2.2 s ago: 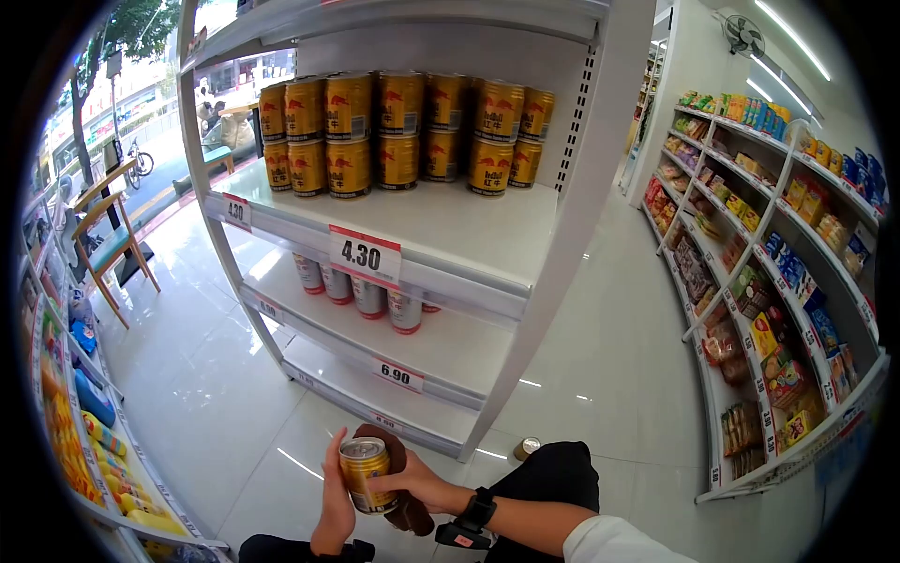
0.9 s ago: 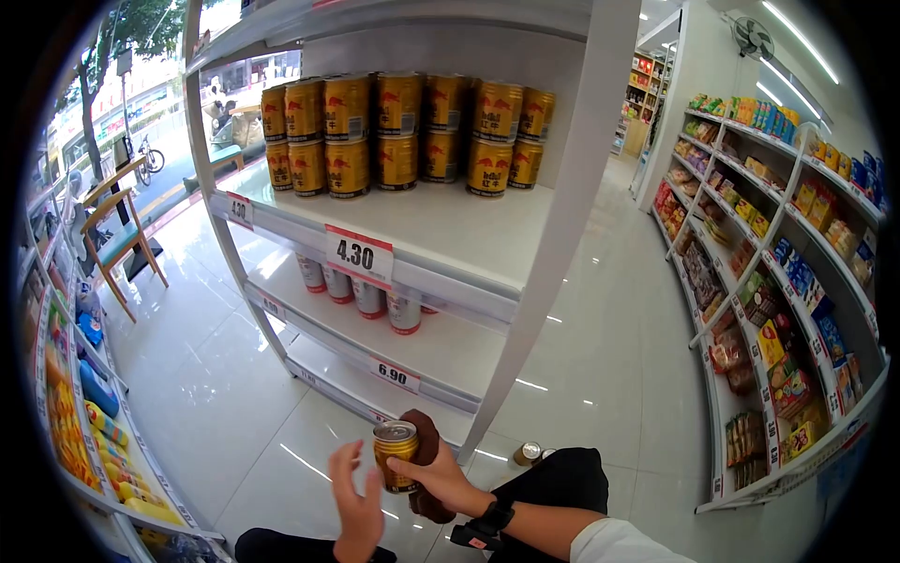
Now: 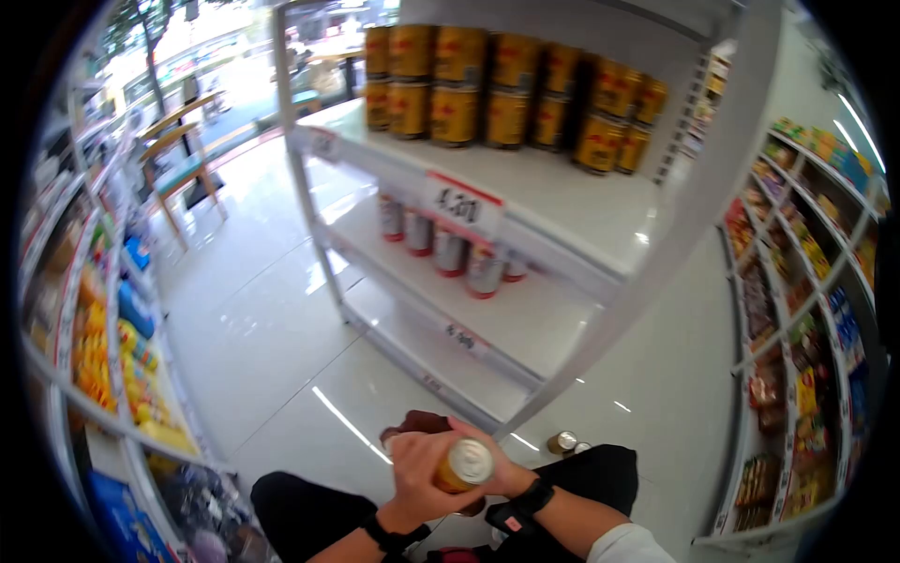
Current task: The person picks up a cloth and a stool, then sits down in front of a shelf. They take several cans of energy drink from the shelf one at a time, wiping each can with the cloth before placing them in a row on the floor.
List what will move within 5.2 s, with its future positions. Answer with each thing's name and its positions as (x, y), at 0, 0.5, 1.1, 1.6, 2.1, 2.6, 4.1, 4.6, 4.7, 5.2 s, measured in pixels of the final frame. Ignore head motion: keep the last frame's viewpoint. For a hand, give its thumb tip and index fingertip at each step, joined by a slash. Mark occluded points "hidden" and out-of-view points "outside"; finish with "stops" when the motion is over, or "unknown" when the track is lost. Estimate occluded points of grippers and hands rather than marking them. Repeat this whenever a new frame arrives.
brown cloth: (425, 426) (442, 504) (463, 411) (458, 414) (470, 443) (497, 441) (654, 510) (609, 516) (601, 509) (591, 507)
gold Red Bull can: (463, 466) (416, 444) (432, 421) (408, 418) (427, 424) (428, 429) (642, 470) (616, 485) (613, 481) (611, 474)
left hand: (486, 477)/(465, 440) (450, 455)/(407, 416) (443, 438)/(407, 405) (397, 420)/(387, 400) (428, 439)/(395, 403) (437, 453)/(393, 408) (612, 488)/(631, 422) (482, 405)/(469, 369) (468, 406)/(453, 371) (440, 413)/(427, 380)
right hand: (451, 421)/(421, 439) (439, 433)/(408, 442) (473, 401)/(452, 396) (454, 433)/(451, 409) (465, 413)/(455, 411) (491, 435)/(492, 409) (644, 485)/(663, 457) (616, 481)/(629, 480) (610, 479)/(625, 479) (600, 472)/(621, 470)

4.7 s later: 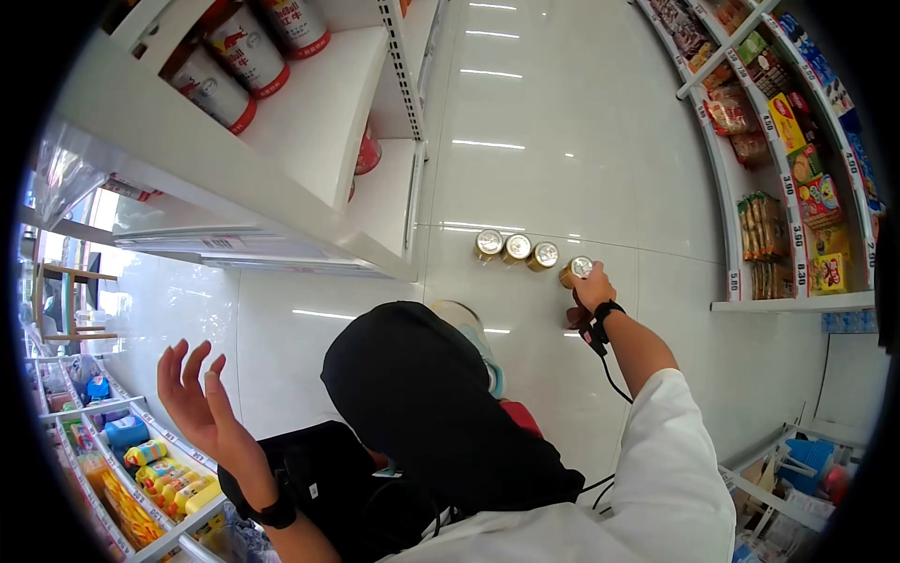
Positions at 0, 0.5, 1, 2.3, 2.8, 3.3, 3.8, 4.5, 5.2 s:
brown cloth: (577, 315) (567, 310) (644, 295) (235, 420) (234, 414) (247, 422) (254, 385) (221, 392) (287, 397)
gold Red Bull can: (577, 272) (573, 259) (586, 302) (586, 302) (586, 302) hidden hidden hidden hidden
gold Red Bull can: hidden hidden hidden hidden hidden hidden (161, 437) (246, 422) (246, 413)
gold Red Bull can: hidden hidden hidden hidden hidden hidden (259, 455) (315, 454) hidden
left hand: (206, 370)/(168, 342) (193, 396)/(161, 371) unknown
right hand: (568, 273)/(590, 265) (555, 264)/(584, 250) (671, 301)/(671, 230) (262, 419)/(215, 402) (258, 411)/(215, 392) (262, 417)/(221, 395) (236, 375)/(229, 334) (258, 436)/(226, 417) (235, 363)/(243, 354)

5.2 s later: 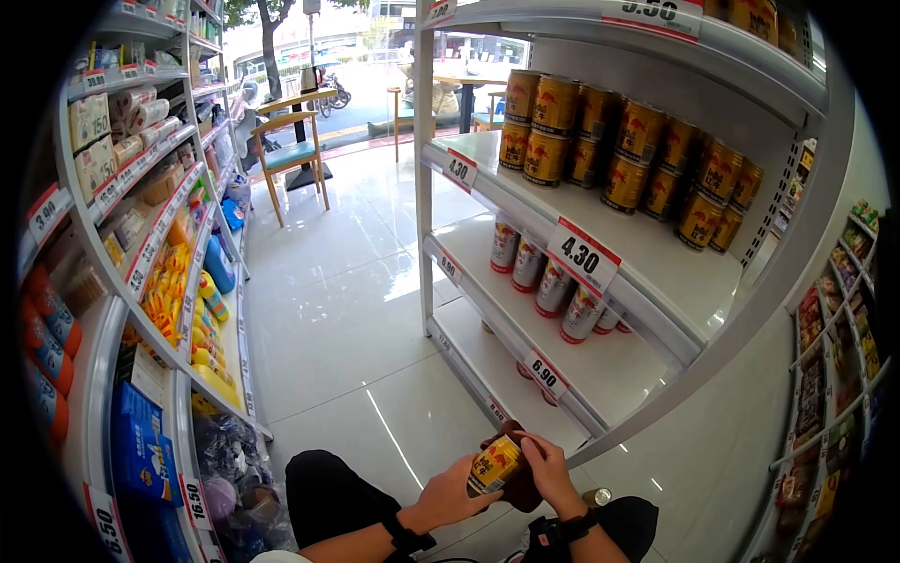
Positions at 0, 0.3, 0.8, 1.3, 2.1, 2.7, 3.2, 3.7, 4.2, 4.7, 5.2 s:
brown cloth: (522, 479) (532, 484) (526, 440) (518, 470) (532, 474) (517, 469) (523, 465) (536, 459) (518, 498) (524, 449) (517, 451)
gold Red Bull can: (495, 463) (497, 469) (497, 472) (490, 470) (495, 477) (491, 475) (496, 449) (510, 459) (499, 479) (482, 436) (466, 434)
gold Red Bull can: hidden hidden hidden hidden hidden hidden (473, 510) (462, 508) (455, 509) (473, 486) (475, 488)
left hand: (501, 491)/(479, 455) (502, 494)/(477, 459) (504, 495)/(482, 459) (495, 496)/(473, 459) (497, 499)/(474, 464) (496, 500)/(478, 465) (497, 472)/(493, 453) (497, 472)/(488, 449) (491, 469)/(495, 447) (468, 434)/(477, 427) (452, 427)/(485, 433)
right hand: (522, 438)/(513, 435) (519, 444)/(523, 450) (527, 451)/(525, 445) (513, 456)/(509, 443) (514, 457)/(525, 460) (509, 467)/(511, 456) (537, 448)/(530, 428) (512, 459)/(525, 428) (517, 451)/(503, 448) (502, 459)/(520, 426) (497, 475)/(503, 447)

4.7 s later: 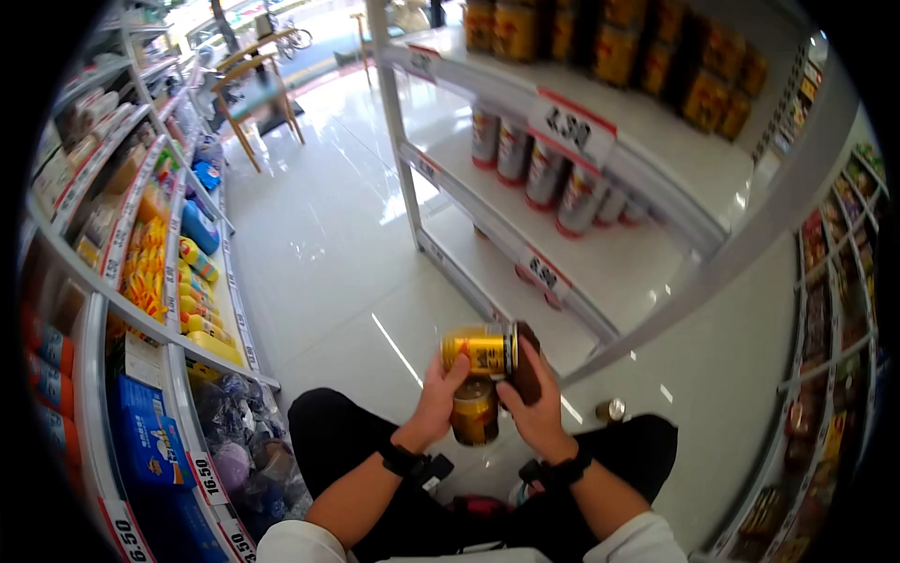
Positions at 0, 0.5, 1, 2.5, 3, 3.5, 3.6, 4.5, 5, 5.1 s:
brown cloth: (526, 363) (518, 366) (627, 407) (629, 495) (625, 492) (694, 459) (706, 448) (467, 382) (520, 400) (530, 385)
gold Red Bull can: (480, 350) (461, 350) (502, 392) (649, 476) (648, 474) stops
gold Red Bull can: (474, 411) (470, 415) (487, 439) (413, 373) (416, 379) (488, 383) (498, 385) (455, 394) stops
left hand: (462, 351)/(472, 341) (442, 345)/(482, 347) (491, 416)/(496, 356) (452, 348)/(471, 350) (455, 354)/(473, 357) (483, 363)/(514, 353) (479, 357)/(521, 355) (482, 407)/(444, 353) (473, 404)/(451, 360) (474, 405)/(449, 356)
right hand: (502, 376)/(519, 336) (498, 397)/(501, 362) (605, 401)/(608, 376) (654, 469)/(666, 478) (648, 468)/(662, 476) (716, 458)/(723, 438) (729, 456)/(746, 423) (468, 406)/(462, 372) (538, 366)/(533, 346) (558, 348)/(553, 331)

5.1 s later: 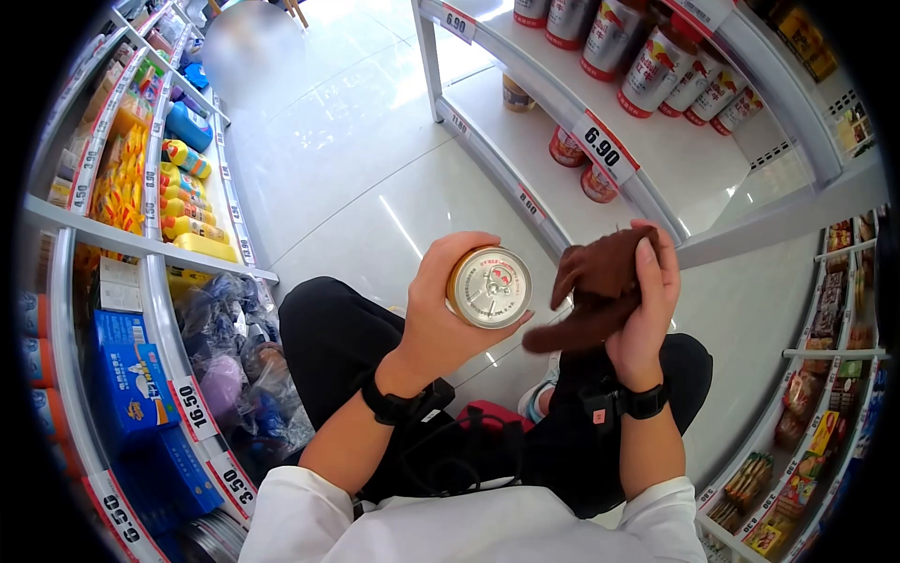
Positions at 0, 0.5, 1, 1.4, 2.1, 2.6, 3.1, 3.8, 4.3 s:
brown cloth: (596, 289) (522, 293) (551, 287) (559, 340) (751, 463) (640, 463) (643, 450) (780, 459) (615, 279)
gold Red Bull can: (488, 287) (485, 290) (499, 274) (524, 295) (771, 406) (656, 432) (659, 421) (720, 492) hidden
left hand: (517, 307)/(492, 237) (520, 297)/(503, 240) (506, 280)/(499, 237) (528, 308)/(521, 263) (492, 286)/(473, 229) (470, 263)/(453, 224) (489, 282)/(477, 248) (706, 200)/(725, 134) unknown
right hand: (639, 244)/(631, 220) (521, 331)/(526, 291) (531, 301)/(541, 240) (513, 342)/(549, 265) (758, 425)/(785, 410) (658, 430)/(667, 431) (663, 420)/(672, 422) (769, 472)/(810, 433) (636, 276)/(627, 223)

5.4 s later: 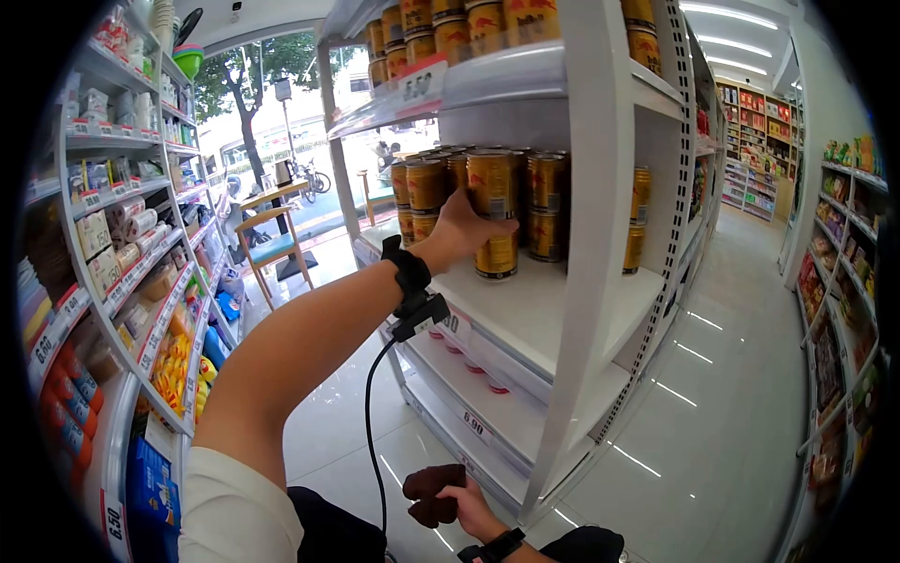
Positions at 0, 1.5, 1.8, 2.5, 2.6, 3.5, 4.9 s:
brown cloth: (433, 494) (433, 518) (423, 517) (435, 471) (447, 468) (467, 503) (462, 487)
gold Red Bull can: (492, 186) (377, 432) (357, 434) (417, 473) (423, 479) (453, 470) (443, 476)
gold Red Bull can: (495, 251) (422, 483) (405, 487) (423, 534) (426, 537) (412, 536) (412, 531)
left hand: (513, 221)/(485, 197) (394, 452)/(402, 441) (374, 442)/(388, 444) (436, 492)/(437, 473) (443, 499)/(441, 477) (434, 498)/(443, 480) (434, 492)/(445, 481)
right hand: (439, 489)/(436, 472) (427, 494)/(435, 477) (415, 496)/(424, 477) (432, 484)/(433, 458) (440, 474)/(448, 447) (467, 469)/(469, 454) (458, 476)/(462, 459)

